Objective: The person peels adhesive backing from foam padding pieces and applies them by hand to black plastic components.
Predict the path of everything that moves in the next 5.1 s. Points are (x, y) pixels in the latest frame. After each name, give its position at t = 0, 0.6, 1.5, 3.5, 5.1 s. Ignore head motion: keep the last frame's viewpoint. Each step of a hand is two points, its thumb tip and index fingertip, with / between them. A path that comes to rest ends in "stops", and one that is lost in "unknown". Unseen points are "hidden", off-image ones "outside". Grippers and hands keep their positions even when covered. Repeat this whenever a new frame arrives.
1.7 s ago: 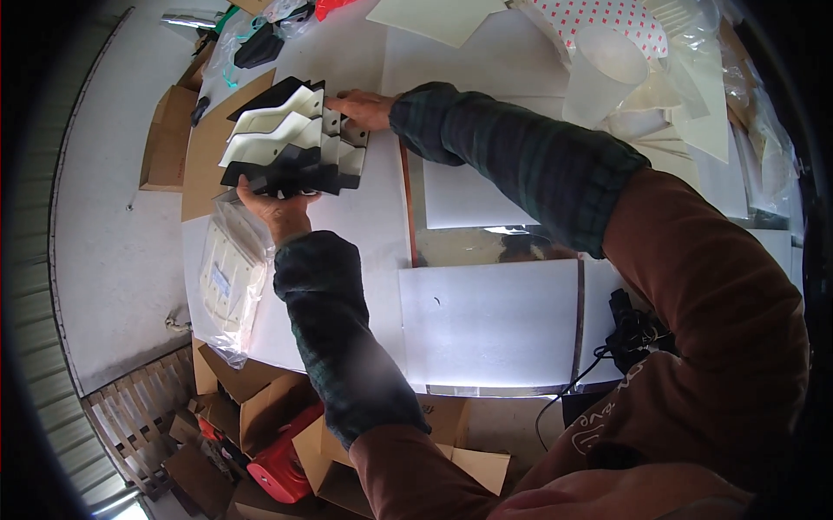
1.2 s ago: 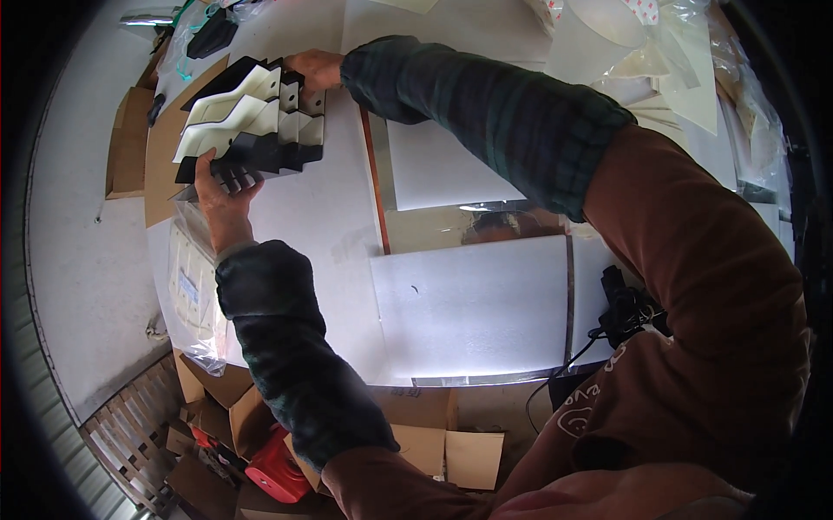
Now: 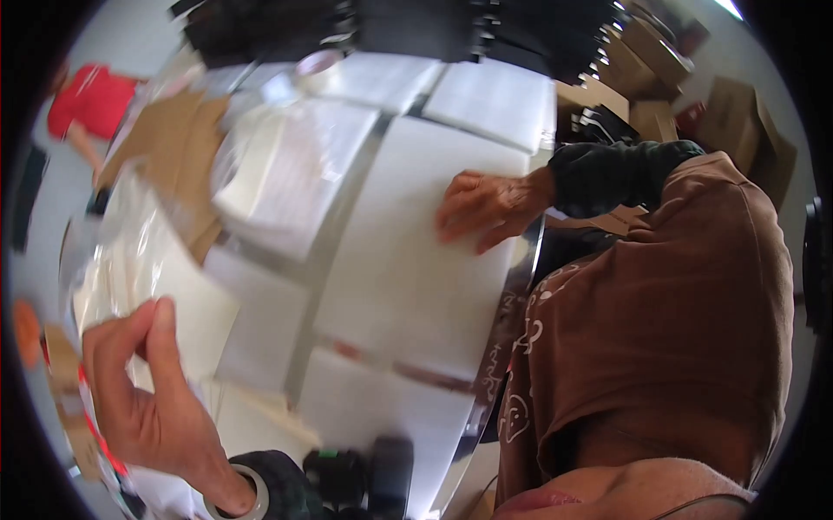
bunch of black and cream zigzag plastic parts: hidden (598, 155) (567, 164) (436, 266) (409, 243)
left hand: (147, 312)/(137, 309) (441, 156)/(431, 145) (446, 157)/(439, 149) (340, 276)/(320, 272) (317, 289)/(303, 281)
right hand: (478, 249)/(451, 239) (589, 189)/(589, 184) (585, 177)/(583, 177) (408, 409)/(400, 407) (470, 179)/(438, 157)

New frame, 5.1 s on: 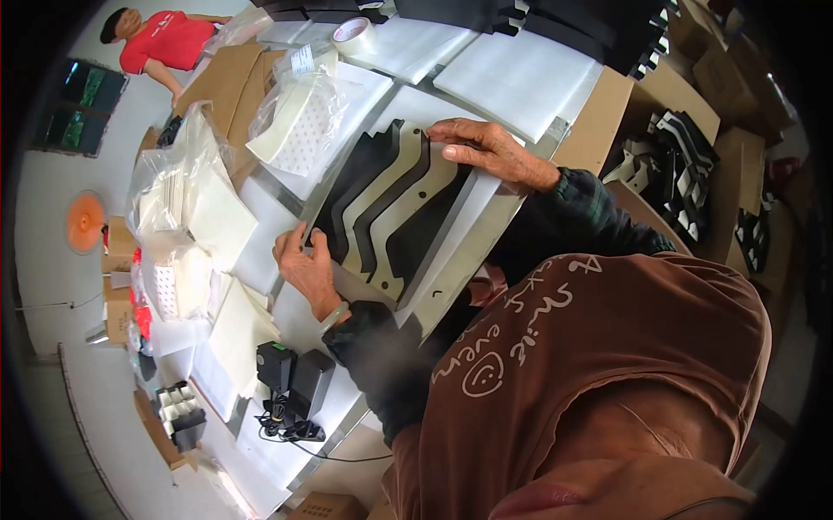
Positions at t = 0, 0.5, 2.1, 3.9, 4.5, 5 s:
bunch of black and cream zigzag plastic parts: (387, 208) (385, 213) (391, 211) (400, 222) stops
left hand: (311, 231)/(302, 222) (314, 224)/(309, 223) (355, 231)/(343, 243) (253, 225)/(246, 230) (239, 227)/(241, 229) (263, 241)/(253, 253)
right hand: (444, 159)/(429, 132) (476, 245)/(428, 203) (440, 169)/(423, 144) (486, 146)/(478, 134) (482, 139)/(476, 129) (249, 235)/(244, 240)

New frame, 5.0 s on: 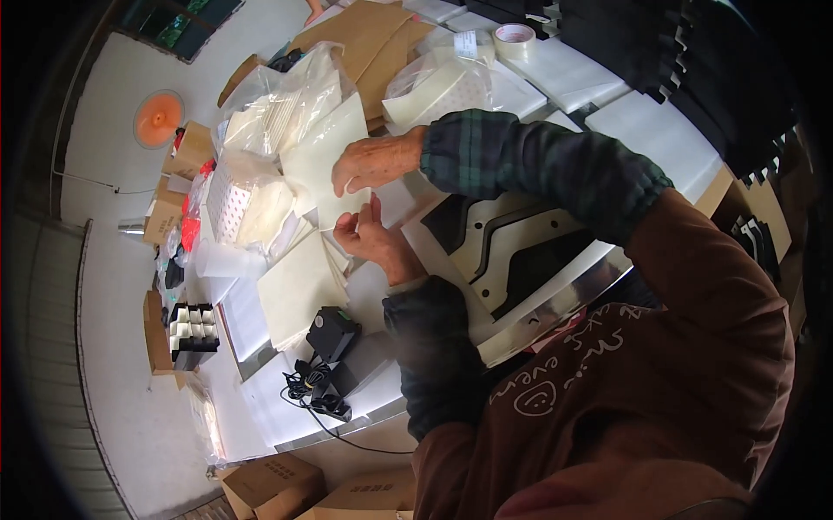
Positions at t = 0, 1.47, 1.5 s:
right hand: (355, 190)/(346, 192) (375, 193)/(370, 192) (375, 193)/(370, 192)

